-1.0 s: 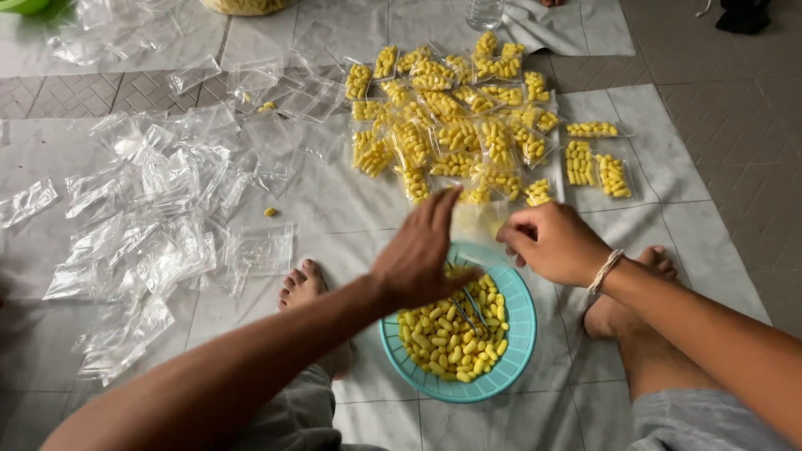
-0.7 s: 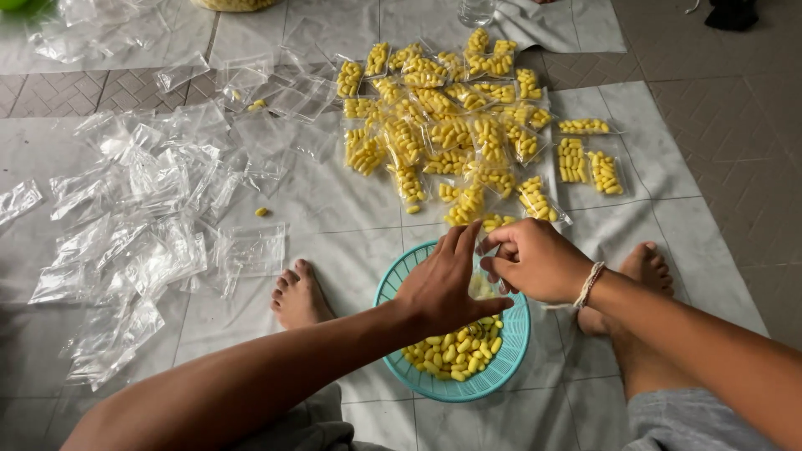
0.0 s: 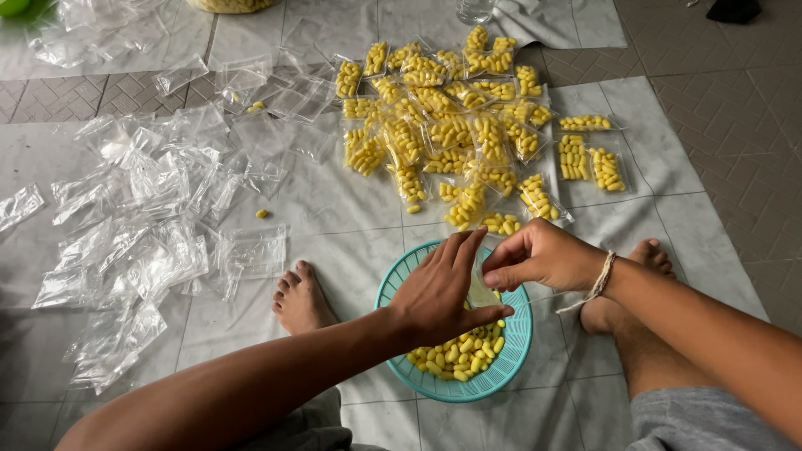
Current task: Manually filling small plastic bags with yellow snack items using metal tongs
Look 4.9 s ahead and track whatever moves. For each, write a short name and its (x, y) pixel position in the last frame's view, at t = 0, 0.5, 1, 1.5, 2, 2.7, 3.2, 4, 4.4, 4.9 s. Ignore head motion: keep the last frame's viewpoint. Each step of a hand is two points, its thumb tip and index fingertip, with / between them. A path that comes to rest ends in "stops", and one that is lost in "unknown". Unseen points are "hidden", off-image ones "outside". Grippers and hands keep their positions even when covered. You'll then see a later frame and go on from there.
small clear plastic bag: (482, 286) (482, 287) (483, 288) (483, 280) (487, 225) (486, 285) (469, 280) (476, 308) (443, 267) (443, 296)
metal tongs: (470, 312) (470, 312) (470, 312) (470, 312) (470, 312) (470, 312) hidden hidden hidden (463, 290)
left hand: (507, 314)/(485, 226) (505, 317)/(483, 226) (510, 320)/(488, 227) (483, 257)/(470, 287) (474, 254)/(468, 274) (479, 274)/(462, 244) (493, 299)/(466, 240) (499, 335)/(484, 267) (458, 356)/(501, 313) (460, 323)/(453, 265)
right hand: (482, 282)/(480, 273) (482, 275)/(481, 272) (482, 277)/(483, 275) (478, 277)/(490, 281) (486, 253)/(499, 262) (491, 269)/(507, 277) (473, 267)/(478, 276) (503, 356)/(482, 338) (492, 353)/(477, 333) (494, 317)/(485, 304)

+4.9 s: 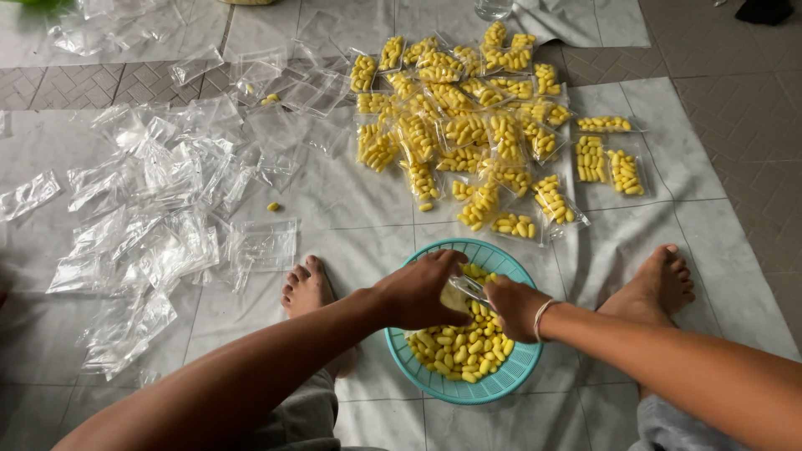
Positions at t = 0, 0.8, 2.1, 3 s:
small clear plastic bag: (454, 296) (432, 305) (456, 316) (425, 311)
metal tongs: (474, 291) (495, 230) (499, 265) (497, 241)
left hand: (470, 324)/(465, 265) (461, 306)/(445, 253) (509, 319)/(485, 261) (469, 296)/(454, 256)
right hand: (503, 319)/(494, 306) (528, 234)/(534, 246) (486, 278)/(467, 230) (527, 237)/(509, 197)

